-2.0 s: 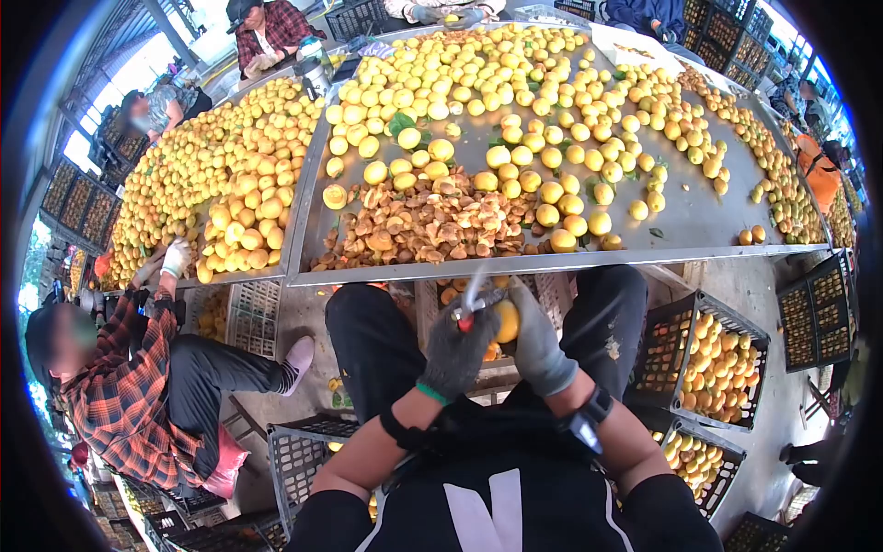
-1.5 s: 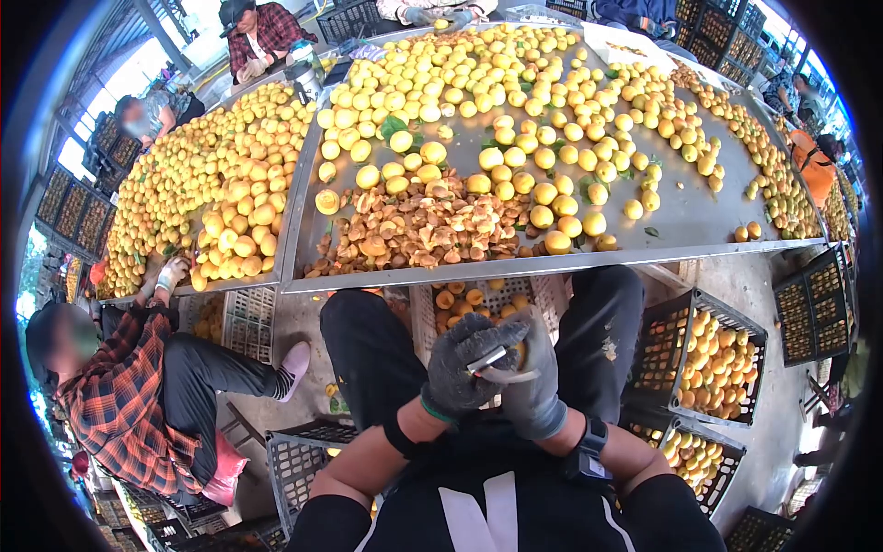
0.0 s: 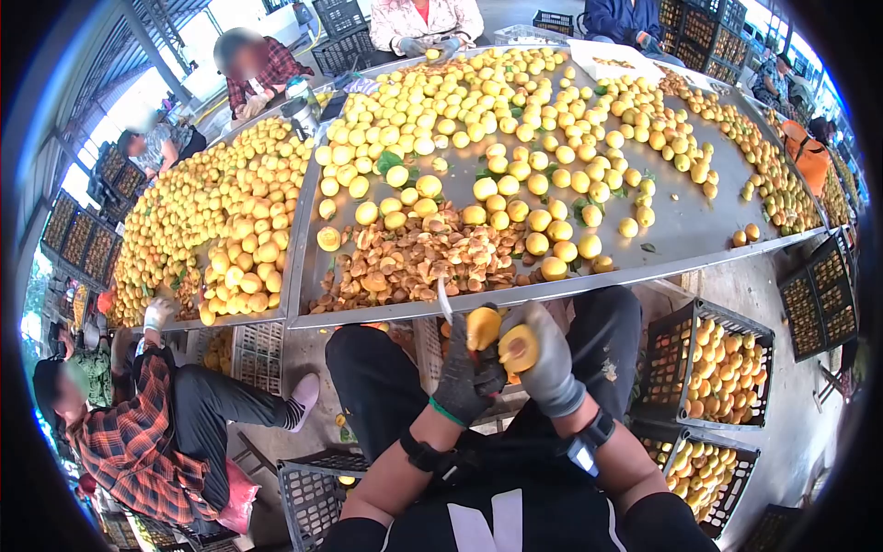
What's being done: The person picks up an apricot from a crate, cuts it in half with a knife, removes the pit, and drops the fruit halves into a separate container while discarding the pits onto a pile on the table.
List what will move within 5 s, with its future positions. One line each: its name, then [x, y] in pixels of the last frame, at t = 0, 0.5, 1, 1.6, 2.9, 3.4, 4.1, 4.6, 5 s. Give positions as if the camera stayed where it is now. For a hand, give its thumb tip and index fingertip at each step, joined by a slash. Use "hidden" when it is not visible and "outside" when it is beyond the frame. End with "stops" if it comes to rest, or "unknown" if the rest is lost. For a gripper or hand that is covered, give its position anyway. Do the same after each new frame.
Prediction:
curved knife with red handle: [448, 317] [459, 335] [421, 314] [417, 329] [398, 360] [419, 355] [428, 352] [410, 336] [367, 334]
yellow-orange apricot: [517, 348] [525, 346] [505, 387] [475, 434] [492, 403] [494, 407] [493, 410] [484, 381] [480, 272]
left hand: [451, 315]/[495, 333] [464, 340]/[454, 318] [452, 321]/[464, 311] [441, 344]/[463, 332] [425, 340]/[436, 337] [454, 335]/[470, 337] [468, 335]/[481, 336] [414, 307]/[425, 307] [371, 311]/[384, 310]
right hand: [509, 329]/[513, 319] [529, 336]/[522, 331] [501, 363]/[494, 366] [472, 409]/[449, 421] [481, 410]/[479, 388] [487, 418]/[484, 392] [486, 419]/[491, 396] [473, 398]/[477, 370] [480, 255]/[480, 255]

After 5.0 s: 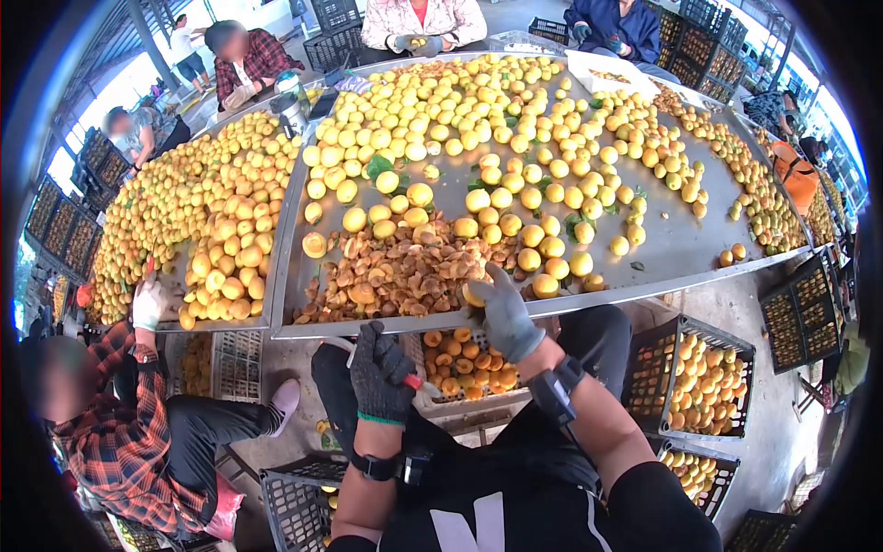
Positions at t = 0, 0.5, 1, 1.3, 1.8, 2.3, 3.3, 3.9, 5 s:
curved knife with red handle: [359, 353] [379, 357] [379, 367] [414, 371] [481, 375] [488, 399] [495, 389] [467, 392] [492, 431]
yellow apricot: [545, 286] [545, 286] [531, 287] [482, 387] [519, 387] [512, 393] [519, 392] [538, 385] [527, 416]
left hand: [363, 329]/[377, 329] [392, 337]/[403, 340] [402, 355]/[410, 357] [471, 390]/[461, 375] [487, 410]/[475, 389] [482, 424]/[472, 398] [511, 418]/[494, 387] [480, 416]/[463, 381] [490, 444]/[485, 424]
right hand: [477, 275]/[475, 273] [499, 356]/[503, 341] [535, 285]/[528, 267] [469, 390]/[467, 370] [541, 377]/[508, 362] [532, 393]/[514, 370] [506, 411]/[508, 378] [538, 401]/[533, 363] [521, 446]/[523, 406]

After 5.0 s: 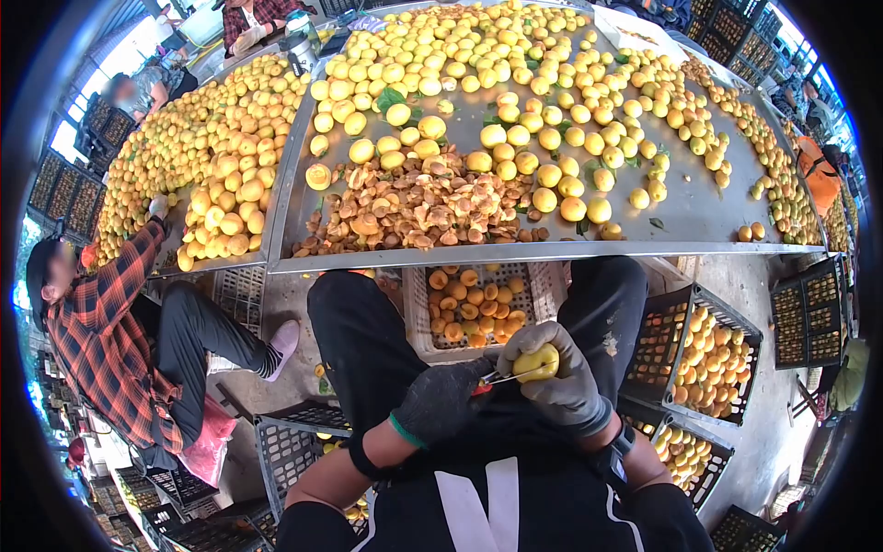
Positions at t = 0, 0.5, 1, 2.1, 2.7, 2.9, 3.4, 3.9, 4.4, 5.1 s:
curved knife with red handle: [494, 379] [499, 350] [501, 339] [499, 334] [473, 317] [481, 313] [477, 332] [481, 348] [503, 403] [488, 326]
yellow apricot: [535, 363] [529, 333] [526, 322] [521, 310] [504, 321] [510, 319] [494, 343] [493, 362] [498, 354] [505, 340]
left hand: [490, 394]/[487, 370] [510, 378]/[500, 351] [513, 361]/[510, 342] [502, 349]/[487, 326] [495, 344]/[483, 319] [502, 338]/[494, 325] [501, 364]/[474, 295] [511, 392]/[491, 315] [501, 404]/[512, 360] [509, 353]/[501, 319]
right hand: [526, 397]/[531, 351] [537, 350]/[519, 301] [535, 332]/[518, 291] [525, 321]/[515, 295] [547, 294]/[507, 291] [533, 293]/[506, 291] [522, 324]/[485, 318] [484, 379]/[490, 340] [475, 410]/[467, 363] [500, 324]/[507, 293]

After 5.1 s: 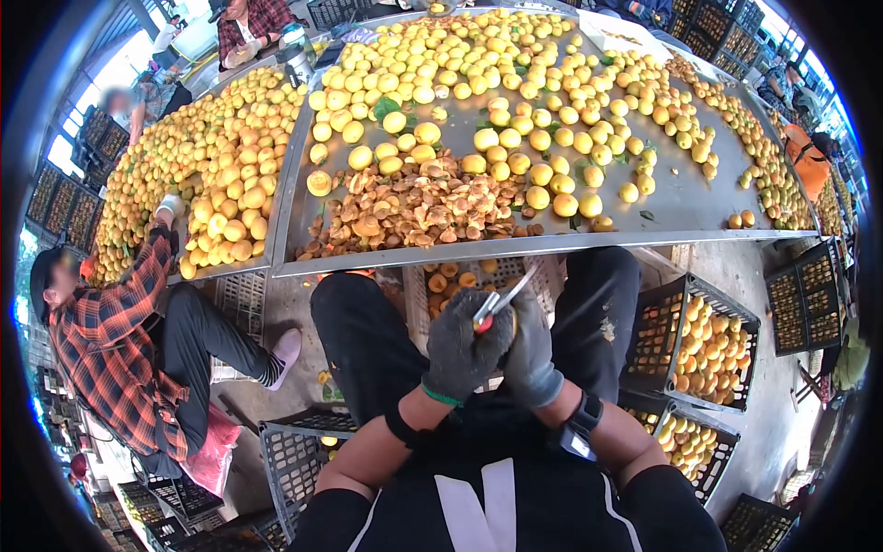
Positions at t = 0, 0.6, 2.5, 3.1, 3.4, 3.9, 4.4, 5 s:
curved knife with red handle: [491, 309] [509, 369] [471, 275] [468, 307] [492, 340] [491, 355] [489, 346] [478, 327]
yellow apricot: [508, 324] hidden [508, 325] [558, 292] [546, 317] [540, 328] [525, 324] [527, 310]
left hand: [512, 333]/[503, 302] [516, 374]/[517, 329] [497, 285]/[498, 284] [486, 324]/[483, 309] [497, 352]/[490, 334] [492, 373]/[487, 342] [487, 356]/[488, 330] [502, 341]/[482, 293]
right hand: [502, 310]/[507, 281] [484, 366]/[496, 303] [525, 295]/[501, 289] [550, 325]/[560, 272] [522, 343]/[540, 291] [515, 363]/[530, 310] [501, 359]/[518, 303] [548, 298]/[509, 297]

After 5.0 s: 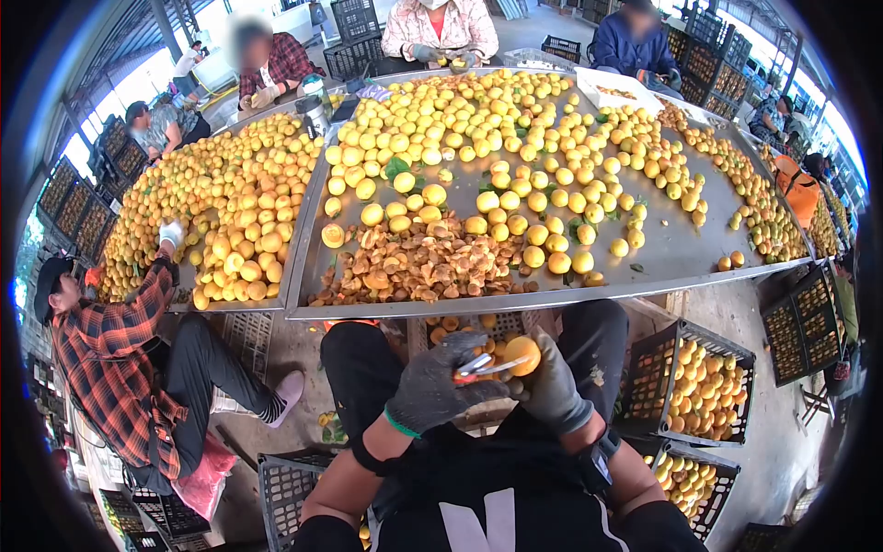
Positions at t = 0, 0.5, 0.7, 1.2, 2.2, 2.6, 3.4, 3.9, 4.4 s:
curved knife with red handle: [476, 370] [498, 418] [492, 414] [485, 388] [472, 305] [508, 346] [480, 312] [507, 379] [504, 383]
yellow apricot: [520, 356] [504, 402] [504, 399] [502, 381] [508, 336] [510, 338] [512, 341] [519, 359] [520, 369]
left hand: [497, 382]/[481, 341] [492, 412]/[516, 376] [499, 409]/[515, 379] [508, 403]/[512, 356] [506, 316]/[515, 305] [531, 362]/[529, 327] [502, 321]/[505, 322] [511, 381]/[521, 336] [514, 389]/[524, 340]
right hand: [539, 346]/[505, 346] [503, 364]/[480, 370] [481, 392]/[480, 370] [487, 382]/[488, 346] [512, 313]/[521, 317] [543, 317]/[515, 320] [516, 319]/[513, 318] [493, 366]/[520, 311] [493, 368]/[505, 324]

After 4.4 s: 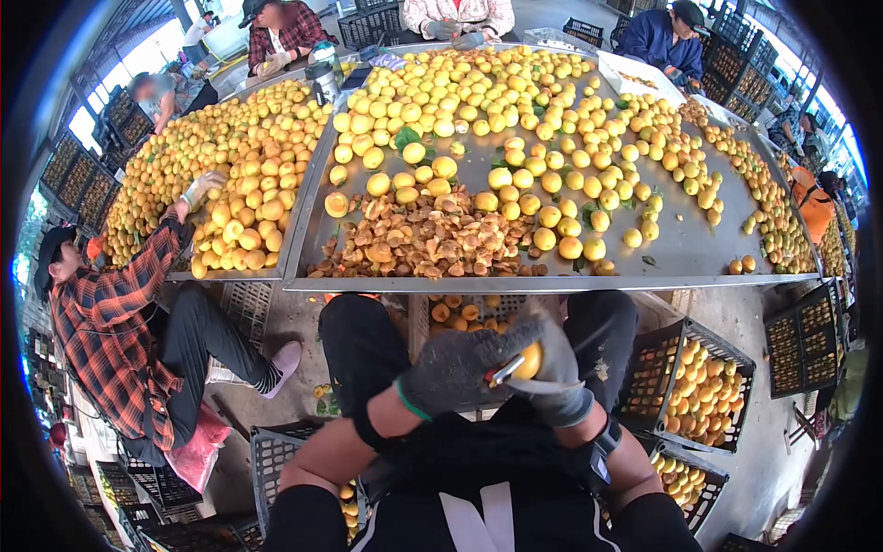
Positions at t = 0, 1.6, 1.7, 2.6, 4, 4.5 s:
curved knife with red handle: [506, 374] [470, 301] [469, 304] [504, 404] [461, 297] [448, 300]
yellow apricot: [524, 360] [501, 325] [497, 327] [522, 385] [532, 320] [496, 377]
left hand: [517, 381]/[531, 330] [491, 312]/[503, 306] [474, 308]/[496, 303] [517, 407]/[535, 348] [479, 299]/[475, 299] [464, 307]/[476, 307]
right hand: [496, 357]/[512, 311] [513, 311]/[510, 308] [498, 317]/[500, 308] [499, 387]/[513, 340] [544, 294]/[519, 303] [495, 356]/[476, 352]

